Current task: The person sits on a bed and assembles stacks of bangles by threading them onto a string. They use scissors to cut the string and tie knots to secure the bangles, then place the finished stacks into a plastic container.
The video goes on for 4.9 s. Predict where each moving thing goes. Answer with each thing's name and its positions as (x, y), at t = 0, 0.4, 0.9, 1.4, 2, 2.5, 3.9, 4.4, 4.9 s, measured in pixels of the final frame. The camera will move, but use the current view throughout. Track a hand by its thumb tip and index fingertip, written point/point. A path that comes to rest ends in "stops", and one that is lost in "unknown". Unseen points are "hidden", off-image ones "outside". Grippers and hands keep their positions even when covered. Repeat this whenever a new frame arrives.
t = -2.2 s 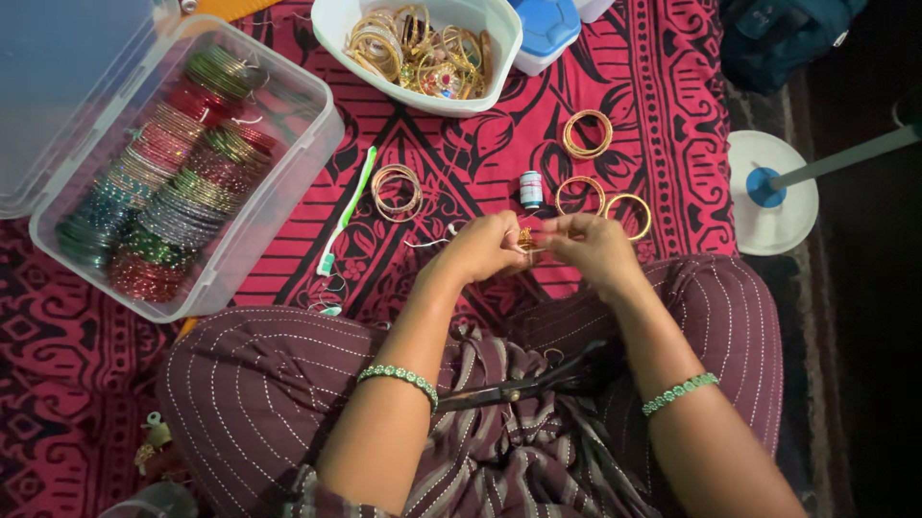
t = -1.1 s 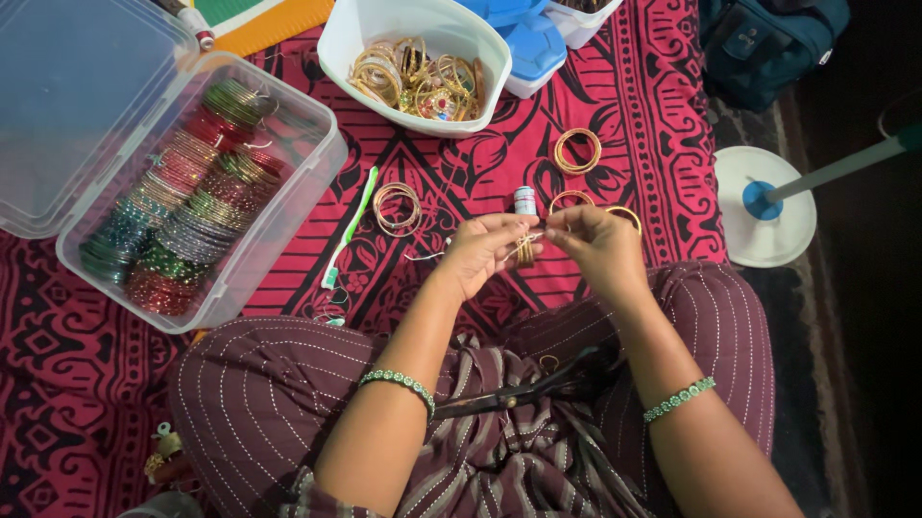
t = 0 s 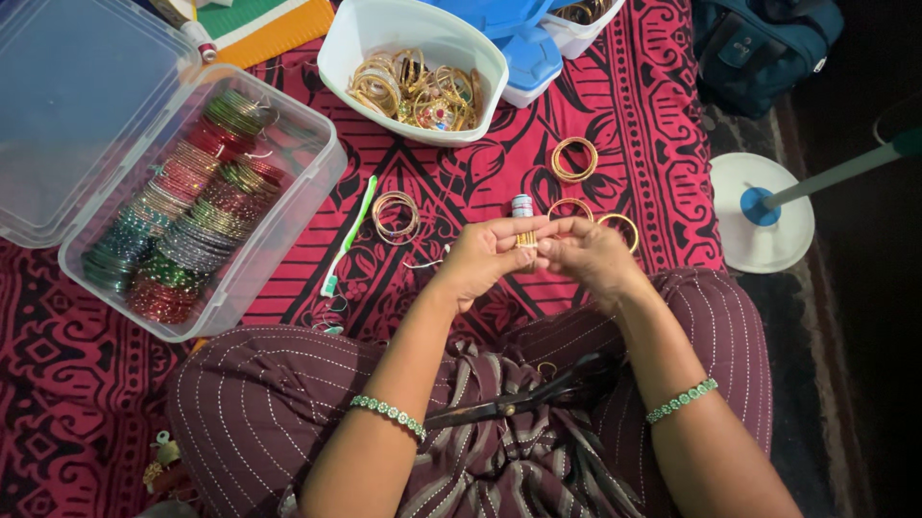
gold bangle stack with white string: (527, 248) (526, 253) (526, 255) (510, 269) (510, 279) (506, 273) (524, 268) stops
left hand: (532, 251)/(546, 219) (527, 233)/(541, 215) (520, 244)/(537, 221) (509, 262)/(505, 258) (517, 263)/(518, 257) (518, 246)/(520, 238) (526, 255)/(522, 251) (523, 255)/(522, 246) (522, 246)/(520, 241)
right hand: (544, 241)/(541, 234) (548, 241)/(543, 239) (547, 245)/(540, 250) (538, 256)/(531, 269) (520, 262)/(515, 267) (516, 261)/(512, 267) (542, 245)/(537, 256) (539, 243)/(532, 236) (536, 250)/(539, 241)

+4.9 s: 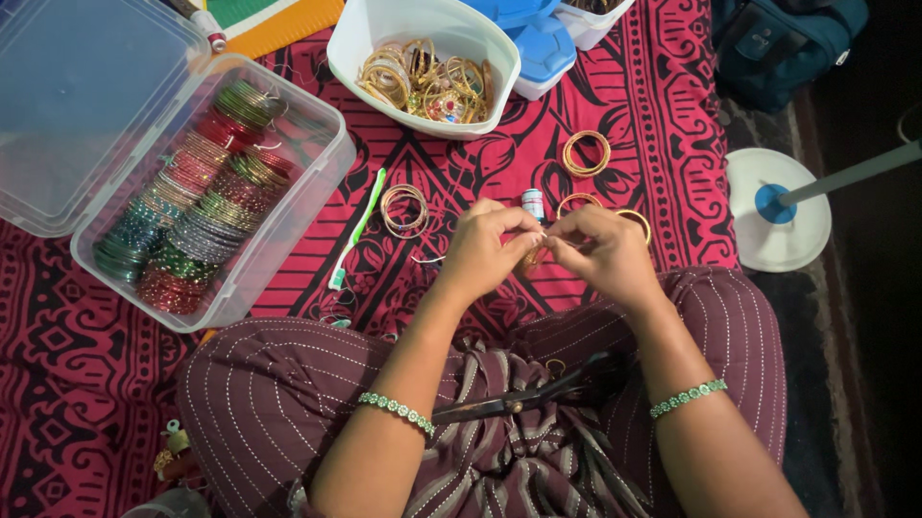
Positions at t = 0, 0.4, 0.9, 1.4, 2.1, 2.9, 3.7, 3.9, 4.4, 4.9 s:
gold bangle stack with white string: (534, 255) (543, 259) (530, 254) (542, 249) (541, 226) (572, 251) (566, 253) (565, 254) (561, 248) (560, 242)
left hand: (537, 239)/(535, 233) (547, 242)/(540, 232) (541, 241)/(532, 237) (536, 238)/(528, 234) (545, 230)/(551, 191) (560, 218)/(583, 190) (555, 253)/(558, 248) (554, 255)/(557, 250) (526, 231)/(533, 233) (551, 233)/(572, 243)
right hand: (552, 243)/(555, 234) (560, 232)/(553, 236) (560, 232)/(555, 231) (572, 221)/(564, 222) (540, 278)/(548, 194) (546, 287)/(536, 210) (544, 300)/(533, 217) (536, 298)/(533, 224) (527, 285)/(539, 221) (525, 296)/(559, 184)

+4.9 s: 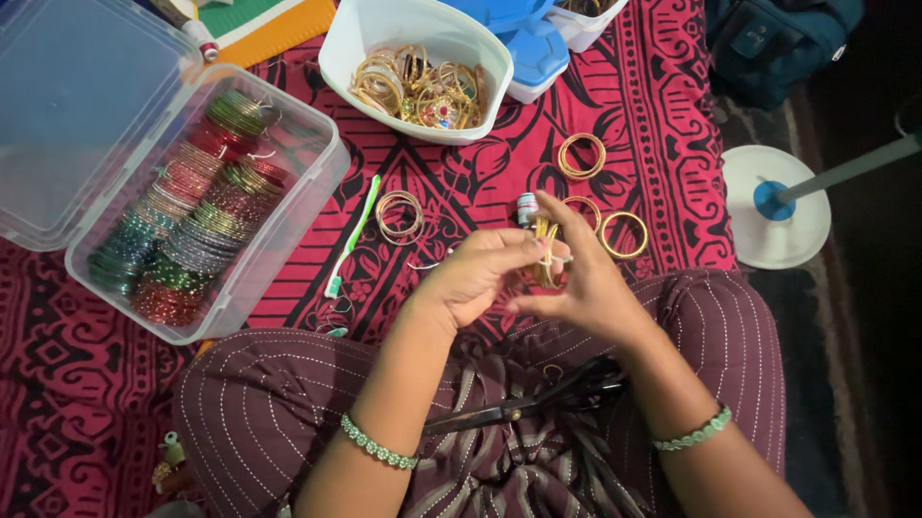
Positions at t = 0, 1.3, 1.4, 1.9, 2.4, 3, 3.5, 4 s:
gold bangle stack with white string: (546, 252) (531, 232) (520, 238) (524, 235) (519, 250) (530, 258) (519, 246) (525, 248)
left hand: (537, 244)/(558, 252) (514, 215)/(530, 210) (504, 213)/(523, 213) (528, 252)/(526, 225) (524, 242)/(532, 228) (525, 237)/(514, 222) (514, 224)/(501, 216) (526, 229)/(517, 219)
right hand: (512, 308)/(542, 195) (536, 258)/(549, 248) (547, 252)/(548, 244) (563, 227)/(552, 230) (589, 202)/(580, 220) (551, 239)/(554, 227) (607, 206)/(606, 189) (567, 232)/(569, 228)

